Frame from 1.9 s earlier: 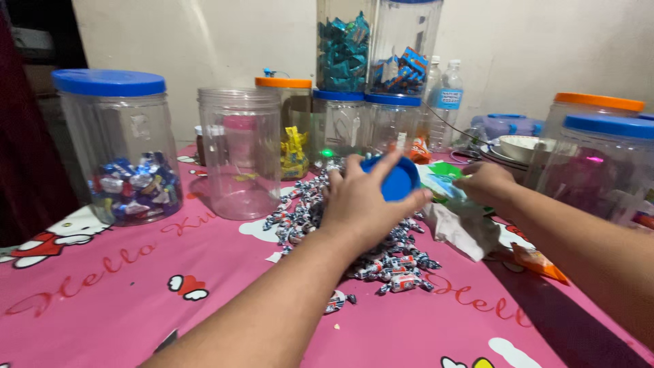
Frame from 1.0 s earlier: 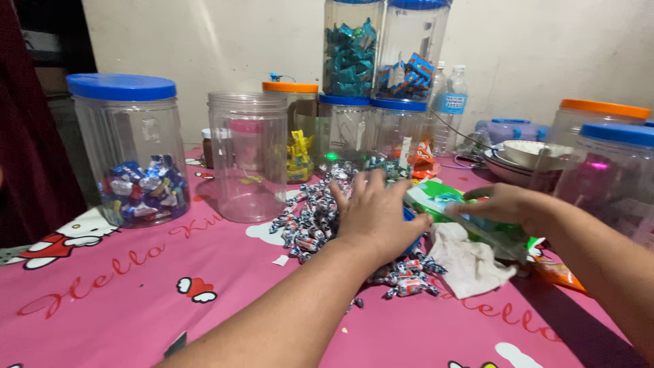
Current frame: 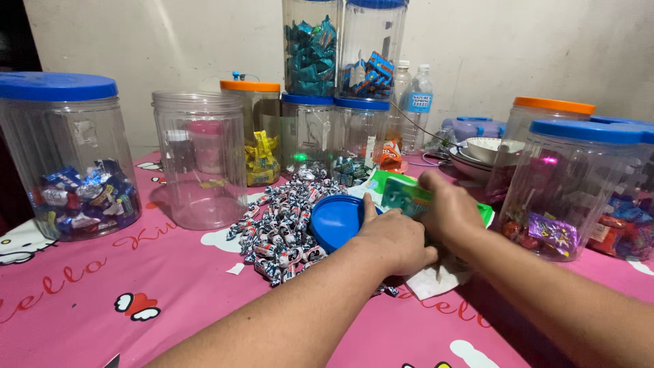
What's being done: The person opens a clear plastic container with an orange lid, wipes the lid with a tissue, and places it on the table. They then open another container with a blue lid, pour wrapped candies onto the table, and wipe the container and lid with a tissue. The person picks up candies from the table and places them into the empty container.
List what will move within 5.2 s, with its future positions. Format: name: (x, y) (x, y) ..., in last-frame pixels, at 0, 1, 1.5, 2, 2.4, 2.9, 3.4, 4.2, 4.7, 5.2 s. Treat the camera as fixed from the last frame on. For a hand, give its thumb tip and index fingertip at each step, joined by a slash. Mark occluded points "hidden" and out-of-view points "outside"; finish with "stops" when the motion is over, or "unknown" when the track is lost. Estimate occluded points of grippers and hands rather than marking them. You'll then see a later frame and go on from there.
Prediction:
blue plastic jar lid: (338, 222) (338, 222) (338, 222) (338, 222) (338, 222) (338, 222) (308, 169) (288, 179) (291, 178) (319, 193)
green wet wipes pack: (421, 202) (414, 205) (426, 195) (450, 201) (455, 203) (418, 217) stops
clean white wipe: hidden hidden (444, 167) (468, 157) (494, 166) (452, 166) (352, 127) (290, 132) (322, 178) (347, 195)
stained white wipe: (437, 279) (437, 279) (437, 279) (437, 279) (437, 279) (437, 279) (437, 279) (437, 279) (437, 279) (439, 218)
left hand: (435, 256)/(413, 242) (393, 219)/(405, 220) (412, 206)/(431, 207) (410, 203)/(417, 174) (420, 213)/(428, 194) (426, 200)/(404, 171) (316, 120)/(328, 131) (270, 129)/(318, 131) (275, 124)/(314, 133) (305, 142)/(347, 159)
right hand: (414, 218)/(426, 185) (428, 205)/(429, 205) (466, 121)/(460, 131) (488, 86)/(483, 96) (492, 76)/(495, 79) (466, 106)/(462, 110) (366, 114)/(367, 101) (292, 146)/(285, 120) (345, 157)/(345, 132) (435, 205)/(435, 194)

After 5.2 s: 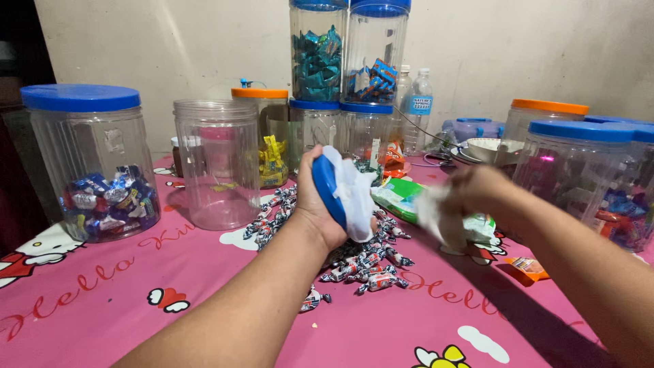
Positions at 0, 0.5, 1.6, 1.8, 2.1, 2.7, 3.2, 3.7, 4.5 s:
blue plastic jar lid: (330, 191) (329, 189) (328, 154) (331, 170) (317, 178) (294, 151) (275, 130) (214, 203) (183, 325)
clear plastic jar without lid: (219, 165) (219, 165) (219, 165) (219, 165) (219, 165) (219, 165) (219, 165) (219, 165) (277, 152)
clean white wipe: (355, 194) (352, 194) (380, 169) (371, 156) (326, 145) (299, 188) (264, 163) (293, 119) (299, 106)
stained white wipe: (441, 217) (426, 198) stops
left hand: (315, 145)/(354, 161) (309, 146)/(353, 157) (291, 114)/(331, 127) (291, 115)/(351, 135) (285, 132)/(336, 138) (279, 111)/(300, 112) (260, 100)/(287, 109) (250, 185)/(215, 156) (293, 158)/(246, 94)
right hand: (438, 205)/(437, 195) (348, 165)/(341, 151) (364, 143)/(366, 142) (362, 158)/(368, 151) (334, 123)/(332, 117) (314, 194)/(313, 195) (284, 164)/(288, 166) (297, 114)/(295, 99) (319, 84)/(317, 95)

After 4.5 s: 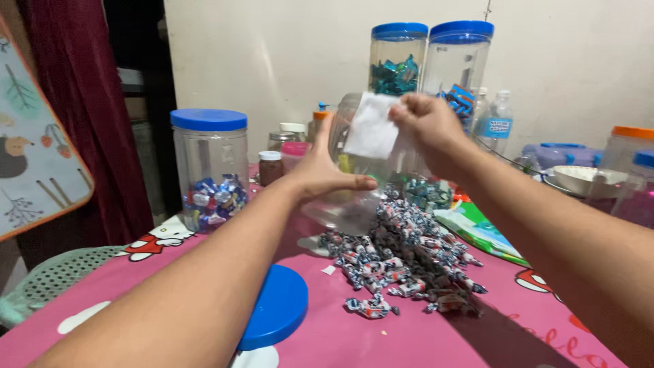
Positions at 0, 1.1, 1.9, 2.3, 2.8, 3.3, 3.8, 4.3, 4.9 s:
clear plastic jar without lid: (353, 166) (376, 140) (365, 137) (363, 144) (369, 158) (375, 139) (368, 135) (379, 143) (378, 134)
clean white wipe: (373, 126) (433, 106) (430, 104) (442, 132) (424, 105) (437, 108) (431, 90) (442, 122) (330, 133)
left hand: (367, 172)/(327, 115) (318, 111)/(306, 123) (322, 125)/(287, 122) (340, 141)/(294, 98) (310, 143)/(341, 168) (359, 178)/(315, 115) (288, 118)/(328, 141) (351, 172)/(324, 114) (282, 103)/(314, 108)
right hand: (393, 106)/(390, 115) (456, 100)/(455, 89) (438, 112)/(442, 98) (439, 117)/(434, 116) (435, 112)/(429, 104) (435, 110)/(427, 119) (438, 99)/(427, 102) (441, 115)/(436, 116) (360, 143)/(353, 136)

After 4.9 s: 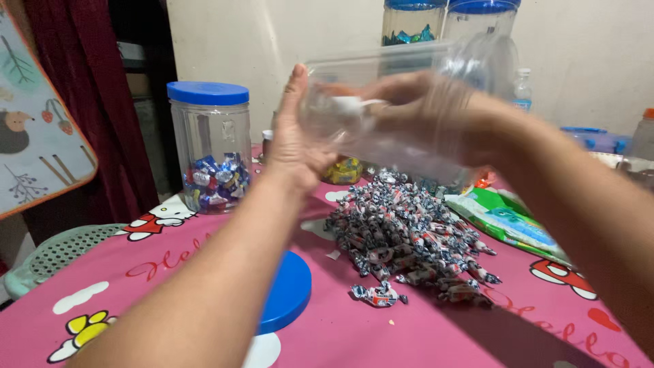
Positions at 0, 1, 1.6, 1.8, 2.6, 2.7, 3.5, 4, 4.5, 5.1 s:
clear plastic jar without lid: (404, 107) (385, 133) (360, 128) (379, 132) (370, 163) (363, 159) (364, 177) (378, 184) (337, 145) (318, 150)
clean white wipe: (347, 108) (305, 108) (390, 130) (424, 134) (381, 90) (377, 90) (347, 98) (390, 108) (369, 65) (495, 199)
left hand: (297, 71)/(329, 81) (344, 87)/(320, 99) (308, 85)/(287, 117) (246, 93)/(317, 130) (333, 128)/(376, 151) (319, 132)/(368, 148) (326, 137)/(365, 162) (326, 144)/(383, 170) (282, 134)/(346, 117) (346, 159)/(266, 123)
right hand: (380, 120)/(372, 112) (323, 137)/(309, 124) (430, 111)/(406, 113) (436, 99)/(418, 111) (392, 99)/(372, 99) (392, 108)/(371, 107) (364, 105)/(355, 92) (392, 115)/(370, 122) (347, 138)/(380, 66) (490, 185)/(485, 170)

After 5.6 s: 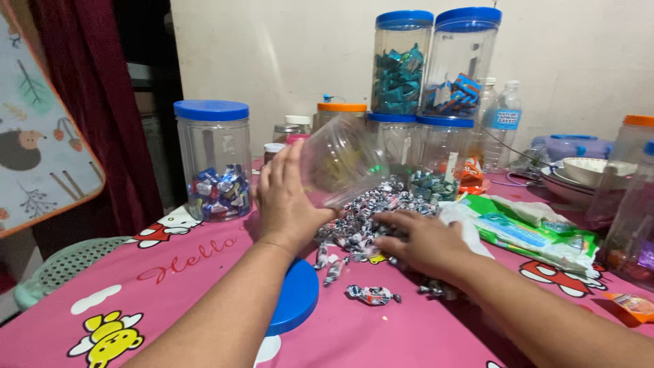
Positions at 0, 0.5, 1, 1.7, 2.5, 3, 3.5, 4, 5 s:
clear plastic jar without lid: (332, 169) (331, 166) (334, 173) (321, 162) (332, 164) (287, 162) (323, 161) (331, 159) (310, 178)
handful of wrapped candies: hidden (398, 238) (376, 133) hidden hidden (318, 213) hidden hidden hidden
handful of wrapped candies: hidden hidden hidden hidden hidden hidden (383, 220) (381, 137) hidden
left hand: (336, 213)/(295, 139) (335, 214)/(298, 139) (336, 222)/(309, 143) (332, 210)/(284, 138) (338, 216)/(295, 140) (321, 172)/(252, 154) (333, 209)/(285, 138) (339, 212)/(292, 139) (328, 212)/(294, 143)
right hand: (374, 248)/(376, 218) (395, 241)/(394, 222) (395, 130)/(387, 133) (346, 293)/(324, 258) (374, 117)/(369, 116) (371, 250)/(369, 212) (397, 212)/(393, 204) (369, 118)/(369, 109) (373, 179)/(371, 167)

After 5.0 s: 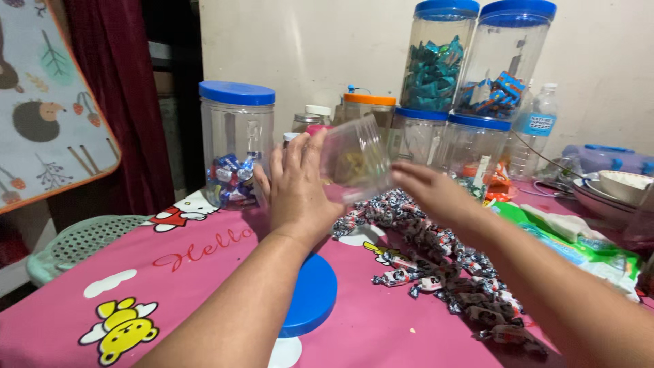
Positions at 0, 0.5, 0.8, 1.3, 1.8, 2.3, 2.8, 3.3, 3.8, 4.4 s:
clear plastic jar without lid: (332, 167) (345, 176) (350, 178) (353, 152) (346, 149) (339, 149) (336, 143) (345, 145) (333, 171) (336, 180)
handful of wrapped candies: hidden hidden (433, 231) (456, 97) (394, 93) hidden hidden hidden hidden hidden
handful of wrapped candies: hidden hidden hidden hidden hidden hidden hidden (394, 200) (415, 175) hidden
left hand: (348, 203)/(318, 128) (340, 216)/(341, 137) (343, 220)/(343, 138) (349, 205)/(313, 124) (350, 205)/(300, 124) (346, 202)/(292, 125) (344, 198)/(290, 125) (348, 199)/(302, 128) (328, 211)/(329, 134) (325, 210)/(339, 138)
right hand: (399, 172)/(395, 159) (419, 303)/(412, 252) (431, 230)/(432, 215) (447, 87)/(442, 90) (388, 96)/(375, 99) (418, 112)/(409, 112) (383, 194)/(393, 179) (393, 211)/(391, 196) (419, 150)/(414, 152) (405, 241)/(410, 218)

